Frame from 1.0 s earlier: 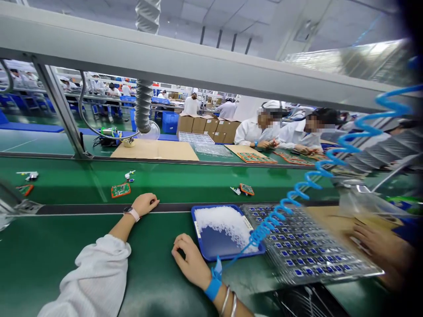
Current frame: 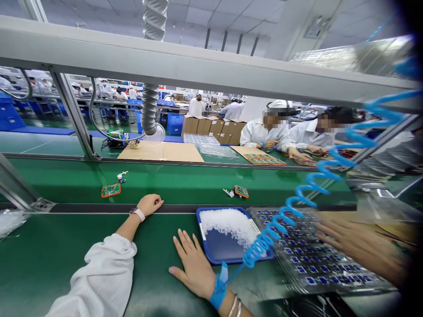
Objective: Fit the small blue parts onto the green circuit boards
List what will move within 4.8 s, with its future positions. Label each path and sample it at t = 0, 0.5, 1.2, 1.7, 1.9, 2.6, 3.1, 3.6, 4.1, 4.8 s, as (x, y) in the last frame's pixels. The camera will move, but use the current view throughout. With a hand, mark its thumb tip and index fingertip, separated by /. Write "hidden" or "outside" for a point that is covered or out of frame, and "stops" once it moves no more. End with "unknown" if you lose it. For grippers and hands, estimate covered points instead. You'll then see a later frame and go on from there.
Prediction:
green circuit board in orange housing: (241, 191) (241, 191) (241, 191) (241, 191) (241, 191) (241, 191) (241, 191) (194, 188) (185, 194) (168, 244)
left hand: (163, 201)/(159, 206) (163, 201)/(158, 206) (163, 201)/(158, 206) (161, 200)/(160, 203) (160, 199)/(160, 202) (161, 199)/(161, 202) (168, 198)/(167, 200) (203, 197)/(193, 189) (191, 204)/(189, 191) (167, 268)/(175, 242)

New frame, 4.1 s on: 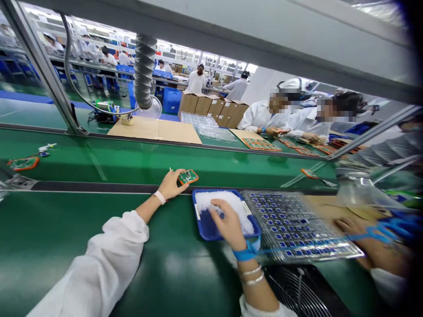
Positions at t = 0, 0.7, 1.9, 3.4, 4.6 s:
green circuit board in orange housing: (188, 177) (168, 230) (156, 238) (165, 233) (161, 236)
left hand: (188, 185)/(186, 172) (163, 243)/(171, 220) (169, 224)/(169, 227) stops
right hand: (211, 211)/(208, 206) (221, 213)/(221, 219) (174, 224)/(173, 230) (223, 214)/(222, 217) (174, 226)/(174, 231)

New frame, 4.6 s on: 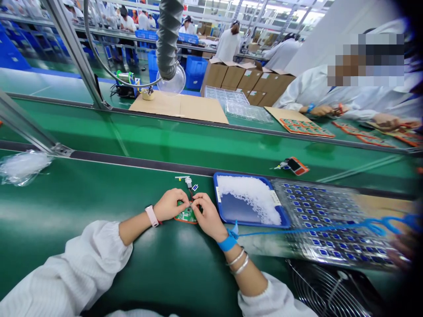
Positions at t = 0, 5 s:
green circuit board in orange housing: (187, 214) (99, 131)

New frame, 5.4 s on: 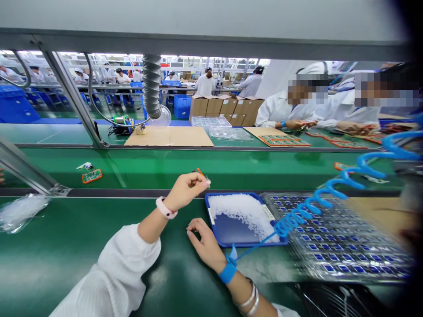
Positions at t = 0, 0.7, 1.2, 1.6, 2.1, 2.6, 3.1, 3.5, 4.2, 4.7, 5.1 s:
green circuit board in orange housing: (200, 173) (191, 172) (186, 208) (181, 222) (172, 239) (169, 244) (171, 239) (171, 237) (163, 239) (165, 241) (167, 237)
left hand: (210, 184)/(205, 190) (192, 174)/(192, 178) (187, 209)/(186, 202) (184, 238)/(183, 215) (180, 243)/(184, 232) (180, 232)/(182, 235) (179, 235)/(179, 233) (180, 234)/(179, 233) (181, 232)/(183, 234) (180, 231)/(180, 236) (179, 258)/(183, 226)
right hand: (190, 231)/(188, 233) (196, 229)/(194, 234) (241, 216)/(242, 220) (240, 218)/(240, 222) (210, 224)/(209, 228) (184, 231)/(183, 237) (226, 217)/(226, 221) (239, 218)/(240, 222) (185, 231)/(184, 237) (184, 231)/(184, 238) (215, 219)/(213, 221)

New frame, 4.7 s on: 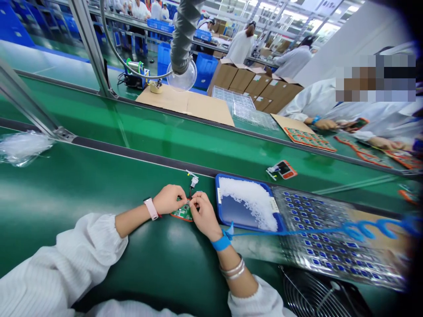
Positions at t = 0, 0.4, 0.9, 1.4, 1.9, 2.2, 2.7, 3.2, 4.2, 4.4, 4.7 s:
green circuit board in orange housing: (184, 211) (190, 209) (187, 137) (169, 142) (63, 123) stops
left hand: (186, 201)/(186, 204) (183, 223)/(191, 197) (178, 145)/(170, 131) (166, 147)/(167, 137) (171, 151)/(171, 144) (171, 152)/(171, 147) (171, 153)/(171, 149) (170, 153)/(170, 149) (170, 153)/(170, 150) (170, 153)/(170, 150) (202, 160)/(198, 162)
right hand: (191, 202)/(189, 207) (226, 198)/(223, 199) (250, 202)/(250, 206) (248, 203)/(247, 206) (253, 208)/(245, 205) (249, 207)/(240, 201) (248, 206)/(238, 199) (249, 206)/(239, 202) (246, 205)/(237, 200) (246, 205)/(237, 200) (243, 203)/(237, 200)

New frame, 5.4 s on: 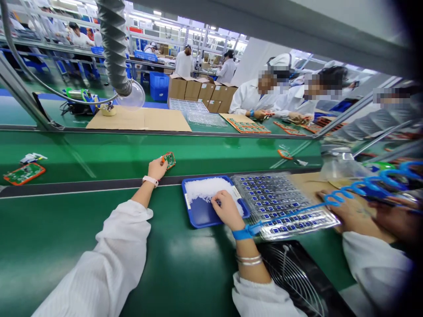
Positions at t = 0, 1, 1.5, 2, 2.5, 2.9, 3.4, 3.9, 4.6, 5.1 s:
green circuit board in orange housing: (169, 160) (138, 244) (137, 246) (139, 245) (144, 237) (141, 240) (139, 243) (142, 243) (128, 164) (117, 168)
left hand: (169, 161)/(168, 166) (160, 244)/(164, 219) (162, 223)/(164, 225) (160, 222)/(160, 224) (160, 224)/(159, 223) (160, 223)/(161, 222) (162, 224)/(164, 226) (160, 222)/(161, 225) (153, 168)/(146, 155) (136, 168)/(134, 160)
right hand: (215, 199)/(213, 203) (174, 215)/(174, 220) (165, 222)/(164, 227) (166, 221)/(165, 227) (212, 200)/(214, 204) (208, 200)/(208, 205) (166, 221)/(165, 226) (166, 221)/(166, 228) (193, 201)/(193, 203) (190, 203)/(190, 206)

